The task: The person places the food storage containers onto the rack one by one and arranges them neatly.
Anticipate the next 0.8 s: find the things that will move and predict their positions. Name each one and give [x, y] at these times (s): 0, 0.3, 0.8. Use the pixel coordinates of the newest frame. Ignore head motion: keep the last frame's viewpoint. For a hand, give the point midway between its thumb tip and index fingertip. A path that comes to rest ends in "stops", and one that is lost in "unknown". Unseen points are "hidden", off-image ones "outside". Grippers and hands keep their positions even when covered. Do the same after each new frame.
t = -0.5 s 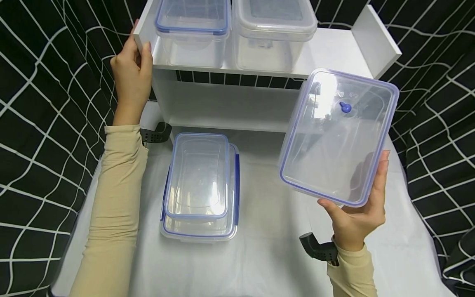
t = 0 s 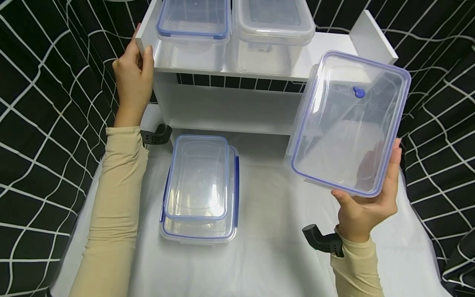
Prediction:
clear container with purple rim and lid valve: [349, 125] [354, 109] [359, 84]
right hand: [360, 165] [369, 150] [380, 123]

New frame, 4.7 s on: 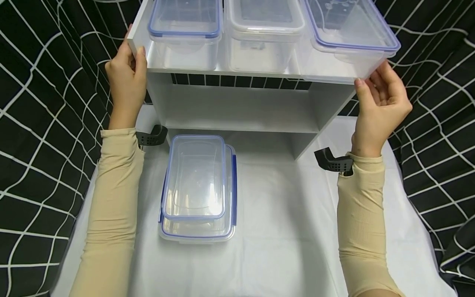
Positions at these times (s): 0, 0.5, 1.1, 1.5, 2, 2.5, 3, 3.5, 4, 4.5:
left hand: [157, 47] [158, 49] [160, 56] [160, 59] unknown
right hand: [365, 77] [366, 84] [322, 135] [275, 164] [253, 185] [241, 192] [228, 205] [227, 201] [228, 198] [227, 191]

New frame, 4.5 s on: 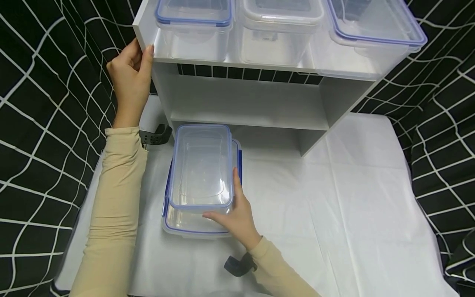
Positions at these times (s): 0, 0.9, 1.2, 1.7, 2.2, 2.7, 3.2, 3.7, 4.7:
small clear container with light blue rim: [202, 167] [204, 176] [202, 176] [207, 180] [214, 176] [231, 149] [239, 121] [234, 110] [226, 101]
right hand: [232, 187] [234, 196] [232, 193] [236, 197] [244, 197] [261, 177] [267, 145] [260, 132] [256, 128]

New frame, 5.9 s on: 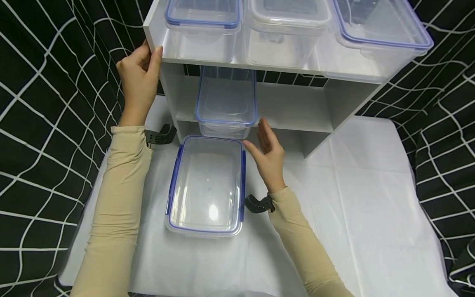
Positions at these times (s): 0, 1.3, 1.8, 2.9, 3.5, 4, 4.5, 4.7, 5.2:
large clear container with dark blue latches: [208, 186] [208, 186] [207, 184] [212, 184] [211, 183] [234, 181] [234, 181] [233, 182] [248, 184]
right hand: [262, 132] [252, 193] [243, 208] [245, 210] [244, 209] [265, 205] [267, 208] [266, 208] [278, 211]

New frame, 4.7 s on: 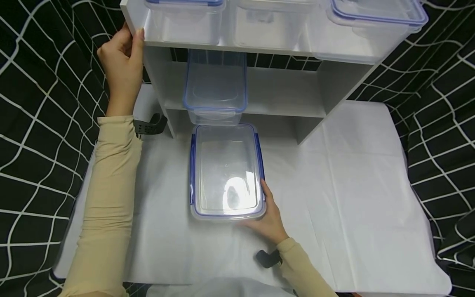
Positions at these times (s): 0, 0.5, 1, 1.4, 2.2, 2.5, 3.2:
large clear container with dark blue latches: [226, 172] [242, 173] [243, 171] [244, 169] [249, 167] [245, 165] [238, 162]
right hand: [260, 197] [272, 199] [275, 198] [276, 194] [279, 191] [273, 191] [263, 188]

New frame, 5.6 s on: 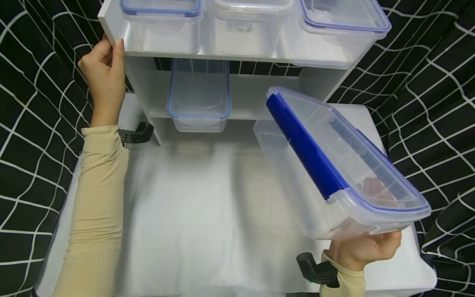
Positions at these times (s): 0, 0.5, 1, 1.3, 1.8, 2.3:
large clear container with dark blue latches: hidden hidden hidden [283, 111] [282, 105] [276, 100]

